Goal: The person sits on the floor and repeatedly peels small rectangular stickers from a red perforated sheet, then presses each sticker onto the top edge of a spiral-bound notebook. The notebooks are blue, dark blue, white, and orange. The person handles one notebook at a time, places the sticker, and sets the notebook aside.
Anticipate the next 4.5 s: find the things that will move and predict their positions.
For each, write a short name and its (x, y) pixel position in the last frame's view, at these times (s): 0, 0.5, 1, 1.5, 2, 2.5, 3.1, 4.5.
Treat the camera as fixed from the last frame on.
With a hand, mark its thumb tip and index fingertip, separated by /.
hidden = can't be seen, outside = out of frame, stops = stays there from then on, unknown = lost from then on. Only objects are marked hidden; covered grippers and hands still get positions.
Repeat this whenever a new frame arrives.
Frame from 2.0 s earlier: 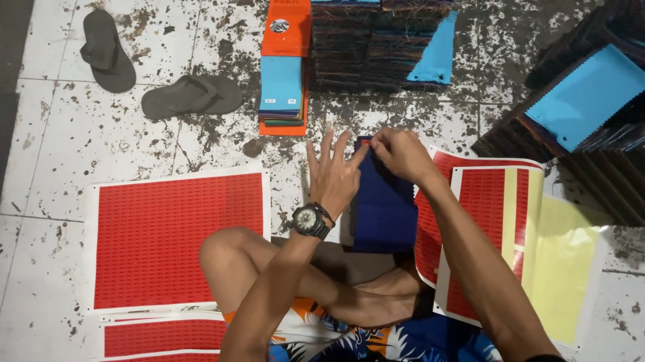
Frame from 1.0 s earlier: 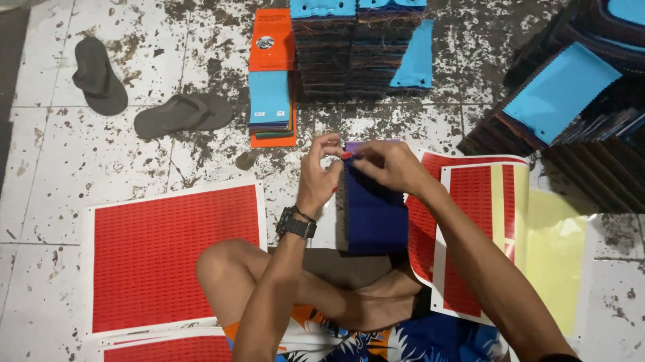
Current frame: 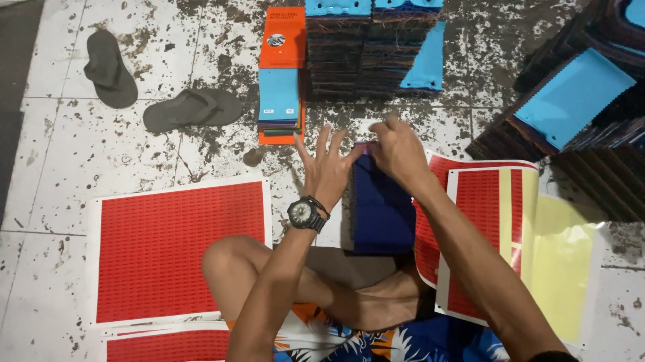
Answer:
small red sticker: hidden (346, 151) (355, 158) (363, 146) (361, 150) hidden hidden hidden
small red sticker: hidden hidden hidden hidden hidden (352, 159) (359, 147) hidden
left hand: (346, 155)/(358, 151) (330, 164)/(333, 126) (340, 161)/(347, 128) (338, 156)/(356, 149) (332, 155)/(352, 143) (330, 159)/(333, 124) (328, 159)/(347, 148) (361, 118)/(369, 113)
right hand: (372, 146)/(371, 132) (367, 159)/(374, 162) (361, 163)/(359, 160) (367, 150)/(366, 150) (372, 152)/(376, 149) (367, 169)/(366, 159) (365, 150)/(365, 150) (363, 166)/(358, 162)

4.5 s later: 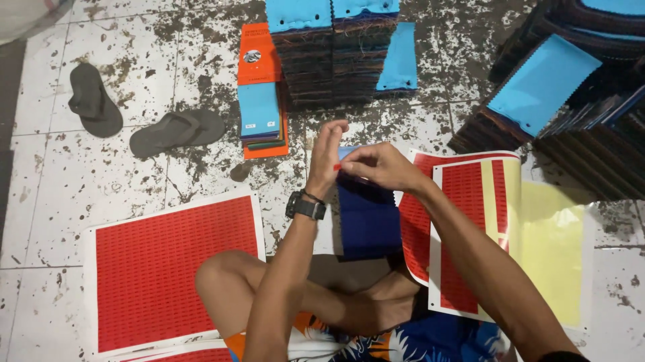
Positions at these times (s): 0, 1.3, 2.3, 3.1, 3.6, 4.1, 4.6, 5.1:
left hand: (339, 125)/(347, 119) (329, 164)/(340, 155) (328, 128)/(342, 116) (328, 164)/(338, 156) (329, 163)/(340, 152) (323, 169)/(333, 152) (320, 166)/(332, 148) (330, 160)/(346, 153)
right hand: (345, 171)/(340, 168) (350, 157)/(354, 152) (341, 175)/(340, 175) (348, 154)/(350, 157) (361, 150)/(362, 148) (359, 176)/(363, 166) (357, 169)/(345, 140) (378, 176)/(376, 168)

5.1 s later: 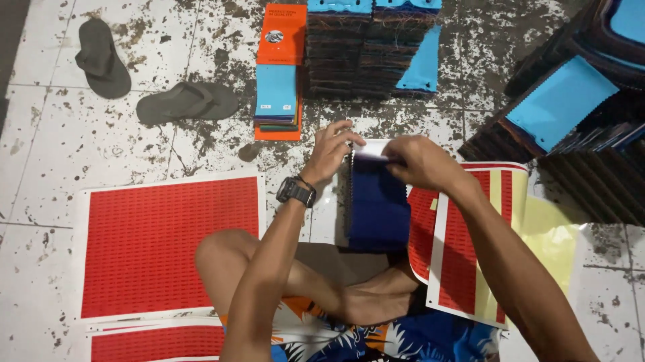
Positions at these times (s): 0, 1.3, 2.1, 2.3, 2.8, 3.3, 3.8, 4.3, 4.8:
partly peeled red sticker sheet: (476, 243) (476, 243) (491, 245) (487, 243) (493, 246) (487, 247) (503, 246) (489, 248) (499, 246)
left hand: (345, 150)/(361, 145) (359, 201)/(354, 176) (485, 286)/(506, 261) (488, 290)/(508, 266) (502, 291)/(506, 266) (489, 278)/(505, 262) (514, 279)/(503, 244) (490, 269)/(525, 244) (508, 266)/(495, 220)
right hand: (391, 172)/(389, 164) (404, 207)/(407, 193) (495, 281)/(508, 275) (492, 278)/(505, 273) (509, 276)/(511, 276) (488, 271)/(502, 268) (513, 274)/(511, 269) (487, 268)/(499, 265) (493, 275)/(504, 263)

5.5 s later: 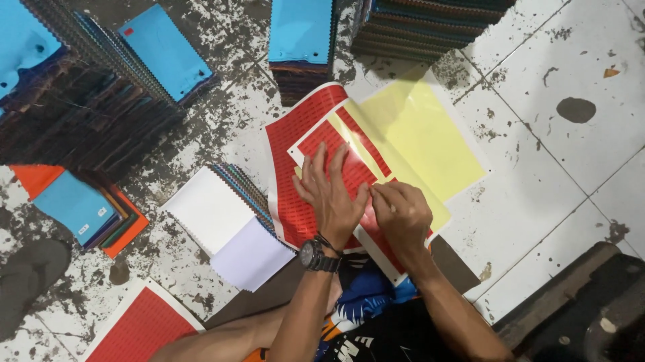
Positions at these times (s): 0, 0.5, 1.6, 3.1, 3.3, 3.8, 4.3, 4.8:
stack of fabric swatches: (229, 226) (229, 226) (229, 226) (229, 226) (229, 226) (229, 226) (243, 225) (237, 233)
small red sticker: hidden hidden hidden (187, 241) (179, 251) (189, 198) stops
left hand: (366, 185)/(344, 148) (364, 187)/(331, 161) (338, 175)/(311, 153) (152, 250)/(188, 235) (145, 262)/(184, 251) (172, 237)/(170, 223) (187, 224)/(181, 204) (165, 235)/(145, 209)
right hand: (374, 190)/(376, 187) (371, 194)/(382, 174) (355, 189)/(369, 175) (208, 229)/(199, 222) (197, 239)/(190, 237) (199, 195)/(200, 192) (201, 191)/(206, 188) (195, 186)/(193, 189)

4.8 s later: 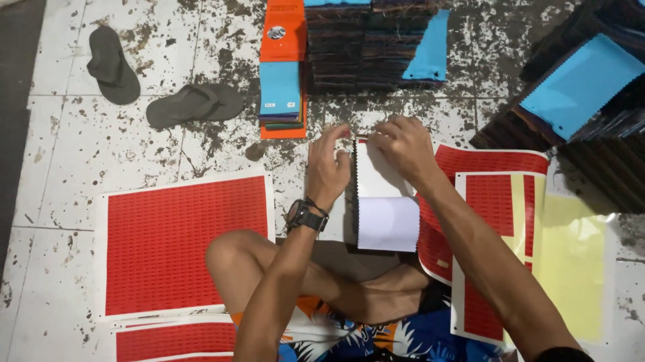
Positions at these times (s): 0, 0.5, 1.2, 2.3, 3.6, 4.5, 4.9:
left hand: (339, 153)/(348, 126) (344, 155)/(354, 129) (339, 147)/(357, 141) (336, 149)/(340, 117) (342, 143)/(354, 136) (339, 146)/(347, 119) (342, 146)/(351, 121)
right hand: (377, 140)/(376, 140) (369, 156)/(369, 151) (373, 145)/(373, 147) (369, 156)/(365, 147) (374, 140)/(375, 140) (369, 154)/(365, 153) (369, 150)/(368, 151)

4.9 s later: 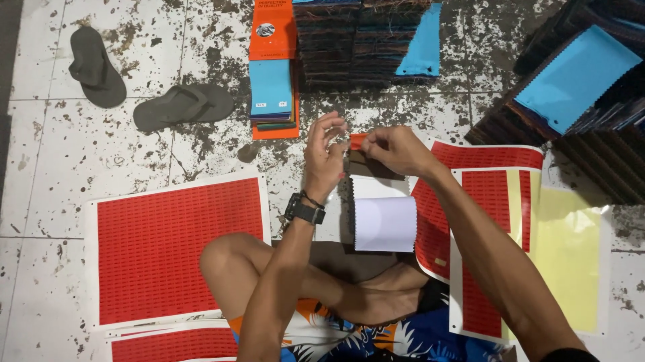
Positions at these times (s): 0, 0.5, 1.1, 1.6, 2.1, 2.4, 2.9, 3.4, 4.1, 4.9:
left hand: (336, 147)/(344, 120) (336, 149)/(354, 143) (326, 151)/(340, 129) (350, 120)/(360, 112) (327, 131)/(331, 125) (335, 148)/(346, 143) (338, 151)/(354, 143) (343, 123)/(353, 111) (332, 142)/(340, 136) (335, 151)/(348, 137)
right hand: (363, 150)/(363, 151) (371, 147)/(370, 148) (365, 143)/(372, 141) (359, 162)/(354, 159) (367, 150)/(366, 152) (364, 143)/(364, 145) (371, 143)/(370, 136) (361, 165)/(359, 156) (368, 149)/(368, 152) (376, 140)/(377, 140)

